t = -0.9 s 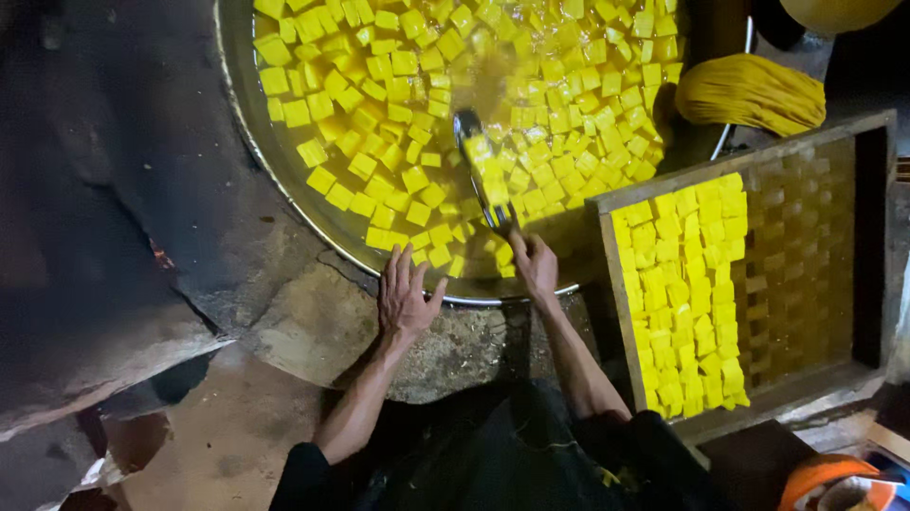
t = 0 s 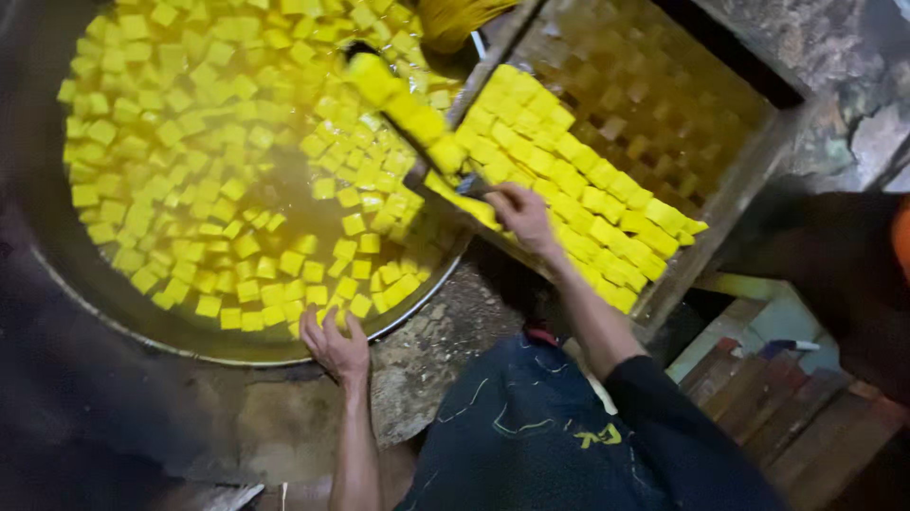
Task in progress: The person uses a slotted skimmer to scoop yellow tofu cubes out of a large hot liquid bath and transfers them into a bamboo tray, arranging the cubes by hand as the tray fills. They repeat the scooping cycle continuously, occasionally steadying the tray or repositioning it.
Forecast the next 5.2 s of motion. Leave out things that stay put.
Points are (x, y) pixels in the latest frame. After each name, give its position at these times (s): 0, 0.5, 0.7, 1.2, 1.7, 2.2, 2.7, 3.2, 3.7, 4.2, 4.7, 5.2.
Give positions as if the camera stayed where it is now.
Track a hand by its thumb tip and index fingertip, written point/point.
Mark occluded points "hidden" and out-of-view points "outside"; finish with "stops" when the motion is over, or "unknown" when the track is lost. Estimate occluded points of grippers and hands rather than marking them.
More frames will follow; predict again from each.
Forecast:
black slotted skimmer: (415, 125) (566, 94) (574, 81) (406, 100) (377, 207) (321, 202) (275, 196) (254, 194) (328, 191) (226, 149) (537, 134) (609, 155)
row of four yellow tofu cubes: (405, 111) (557, 71) (540, 71) stops
row of three yellow tofu cubes: hidden hidden hidden hidden hidden hidden hidden (214, 180) (308, 188) (220, 146) (542, 131) (586, 137)
left hand: (351, 316)/(335, 309) (411, 221)/(400, 208) (413, 228)/(403, 215) (342, 289)/(320, 286) (375, 296)/(347, 289) (384, 293)/(361, 287) (381, 293)/(355, 288) (380, 295)/(355, 290) (382, 298)/(357, 292) (374, 302)/(350, 298) (345, 332)/(331, 331) (450, 230)/(440, 219)
right hand: (489, 197)/(486, 195) (608, 144)/(621, 139) (600, 151)/(614, 144) (479, 180)/(477, 179) (419, 229)/(437, 223) (378, 219)/(394, 217) (297, 216)/(316, 207) (313, 222)/(330, 225) (364, 210)/(386, 207) (296, 193)/(307, 198) (588, 193)/(594, 189) (637, 216)/(652, 211)

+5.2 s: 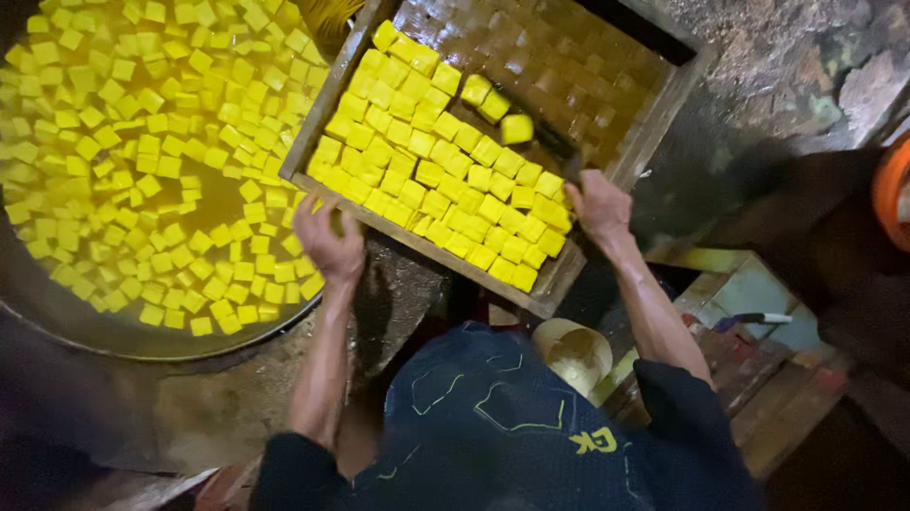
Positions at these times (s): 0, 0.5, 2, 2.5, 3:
black slotted skimmer: (529, 125) (543, 143) (237, 234) (380, 166) (599, 153)
row of three yellow tofu cubes: (495, 106) (500, 131) (495, 113) stops
row of three yellow tofu cubes: hidden hidden (207, 236) (365, 152) (562, 144)
left hand: (349, 212)/(336, 202) (475, 108)/(488, 79) (300, 306)/(278, 301) (293, 328)/(272, 321) (318, 244)/(306, 230)
right hand: (565, 188)/(580, 182) (577, 217)/(593, 212) (268, 232)/(288, 223) (461, 221)/(461, 216) (636, 215)/(658, 215)

